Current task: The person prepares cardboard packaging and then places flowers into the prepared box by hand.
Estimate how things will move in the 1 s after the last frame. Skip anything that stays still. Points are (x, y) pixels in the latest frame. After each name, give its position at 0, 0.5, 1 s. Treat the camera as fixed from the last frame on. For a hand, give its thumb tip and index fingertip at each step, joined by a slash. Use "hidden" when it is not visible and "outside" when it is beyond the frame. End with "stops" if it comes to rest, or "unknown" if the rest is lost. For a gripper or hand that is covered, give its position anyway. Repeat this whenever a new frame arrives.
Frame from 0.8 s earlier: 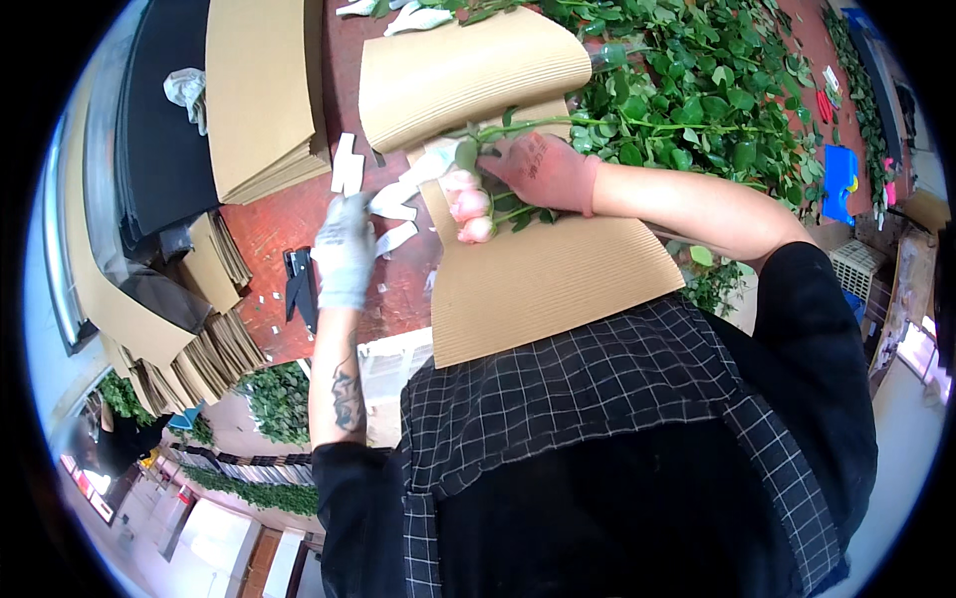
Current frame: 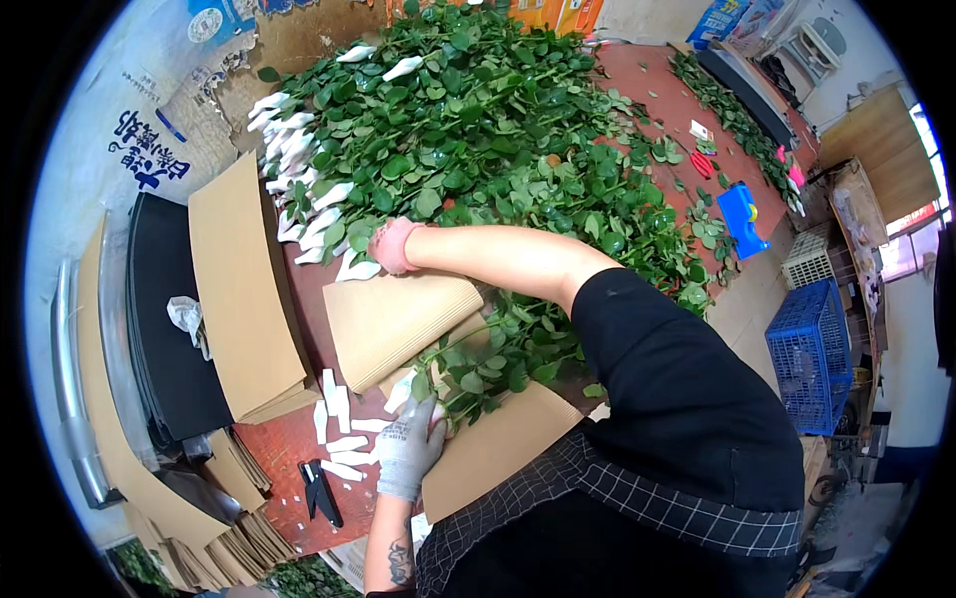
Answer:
long-stemmed rose with white bud sleeve: (391, 251) (748, 52) (471, 356)
left hand: (442, 425)/(431, 396) (446, 418)/(433, 393) (452, 408)/(443, 399)
right hand: (393, 261)/(388, 250) (686, 46)/(660, 15) (483, 359)/(465, 353)

